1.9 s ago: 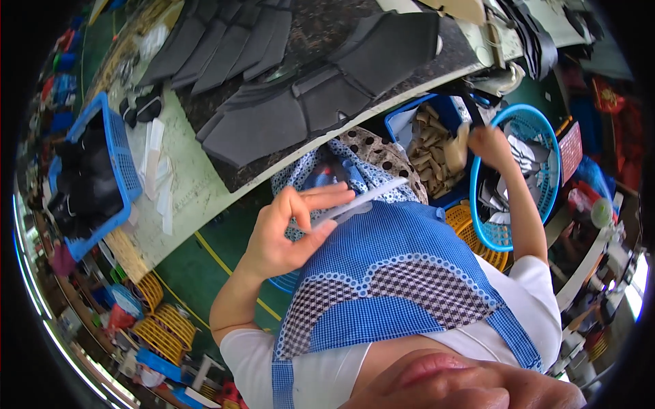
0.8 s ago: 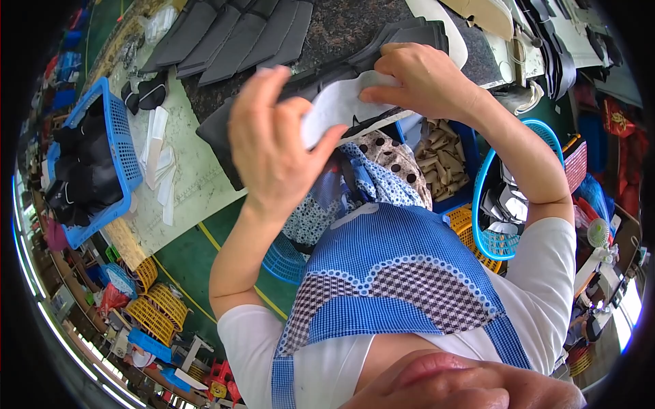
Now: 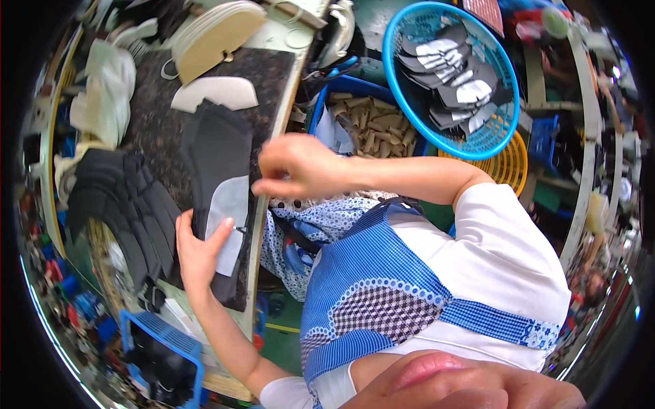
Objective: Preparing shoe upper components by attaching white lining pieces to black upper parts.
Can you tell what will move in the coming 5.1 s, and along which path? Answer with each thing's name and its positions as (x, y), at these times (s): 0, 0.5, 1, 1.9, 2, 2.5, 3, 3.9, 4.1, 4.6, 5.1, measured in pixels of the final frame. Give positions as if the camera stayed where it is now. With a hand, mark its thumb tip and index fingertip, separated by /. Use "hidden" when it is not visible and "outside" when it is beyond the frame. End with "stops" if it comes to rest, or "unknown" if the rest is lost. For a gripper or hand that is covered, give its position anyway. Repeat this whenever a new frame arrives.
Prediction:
stack of black shoe uppers: (217, 184) (238, 144) (467, 82) (454, 98) stops
white lining piece: (227, 223) (283, 184) (471, 73) hidden hidden hidden hidden hidden hidden hidden hidden
black shoe upper: hidden hidden hidden (115, 233) (211, 247) (216, 242) stops
white lining piece: (215, 93) (215, 93) (215, 93) (216, 90) (209, 94) (234, 275) (283, 279) (262, 259) (232, 228) (231, 228) (238, 229)
left hand: (231, 223)/(197, 210) (274, 194)/(231, 176) (298, 211)/(282, 192) (152, 260)/(143, 246) (229, 253)/(218, 238) (230, 287)/(209, 258) (280, 257)/(261, 251) (249, 286)/(246, 291) (226, 257)/(226, 265) (296, 248)/(246, 227) (144, 219)/(121, 216)
right hand: (264, 194)/(280, 179) (294, 229)/(271, 183) (467, 77)/(469, 86) (241, 88)/(243, 60) (236, 95)/(236, 68) (286, 231)/(245, 229) (284, 237)/(284, 236) (293, 241)/(274, 215) (235, 211)/(235, 183) (238, 198)/(240, 162) (251, 138)/(267, 126)

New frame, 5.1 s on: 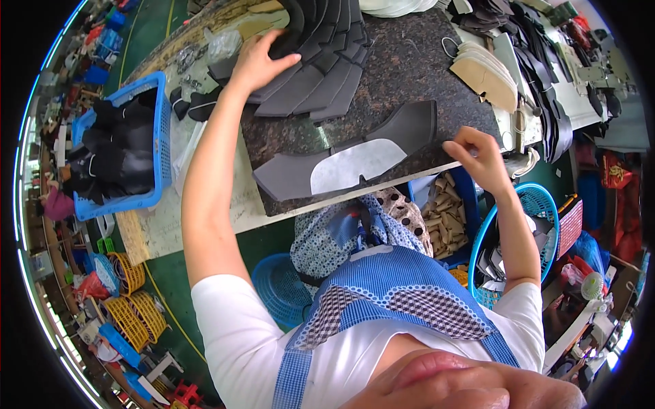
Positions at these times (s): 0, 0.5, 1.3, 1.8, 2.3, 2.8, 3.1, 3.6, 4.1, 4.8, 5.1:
black shoe upper: (290, 31) (315, 36) (352, 158) stops
bunch of paper-backed linings: (485, 81) (484, 80) (464, 125) (445, 183) (429, 192) (413, 197) (425, 174) (469, 115) stops
white lining piece: hidden hidden hidden hidden hidden hidden hidden (486, 94) (491, 84) (423, 177) (397, 216)
left hand: (297, 59)/(283, 30) (295, 76)/(317, 56) (457, 172)/(483, 148) (442, 184)/(441, 191) (426, 186)/(420, 189) (413, 170)/(404, 165) (412, 174)/(410, 153) (391, 197)/(394, 156) (396, 191)/(397, 160) (427, 174)/(416, 165) (406, 205)/(405, 181)
right hand: (449, 146)/(459, 153) (501, 91)/(511, 82) (478, 156)/(485, 150) (465, 172)/(443, 176) (432, 200)/(439, 191) (442, 205)/(437, 200) (456, 170)/(451, 159) (494, 107)/(501, 107) (499, 106)/(498, 97) (449, 155)/(443, 158) (421, 206)/(429, 209)

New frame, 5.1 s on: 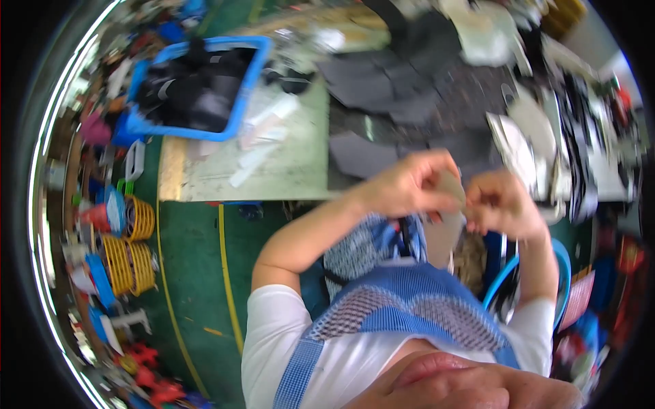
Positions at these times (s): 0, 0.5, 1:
white lining piece: (445, 217) (445, 218) (432, 215)
left hand: (456, 207)/(457, 187) (428, 241)/(432, 244) (408, 204)/(387, 200)
right hand: (468, 210)/(473, 216) (501, 185)/(491, 183) (459, 229)/(453, 212)

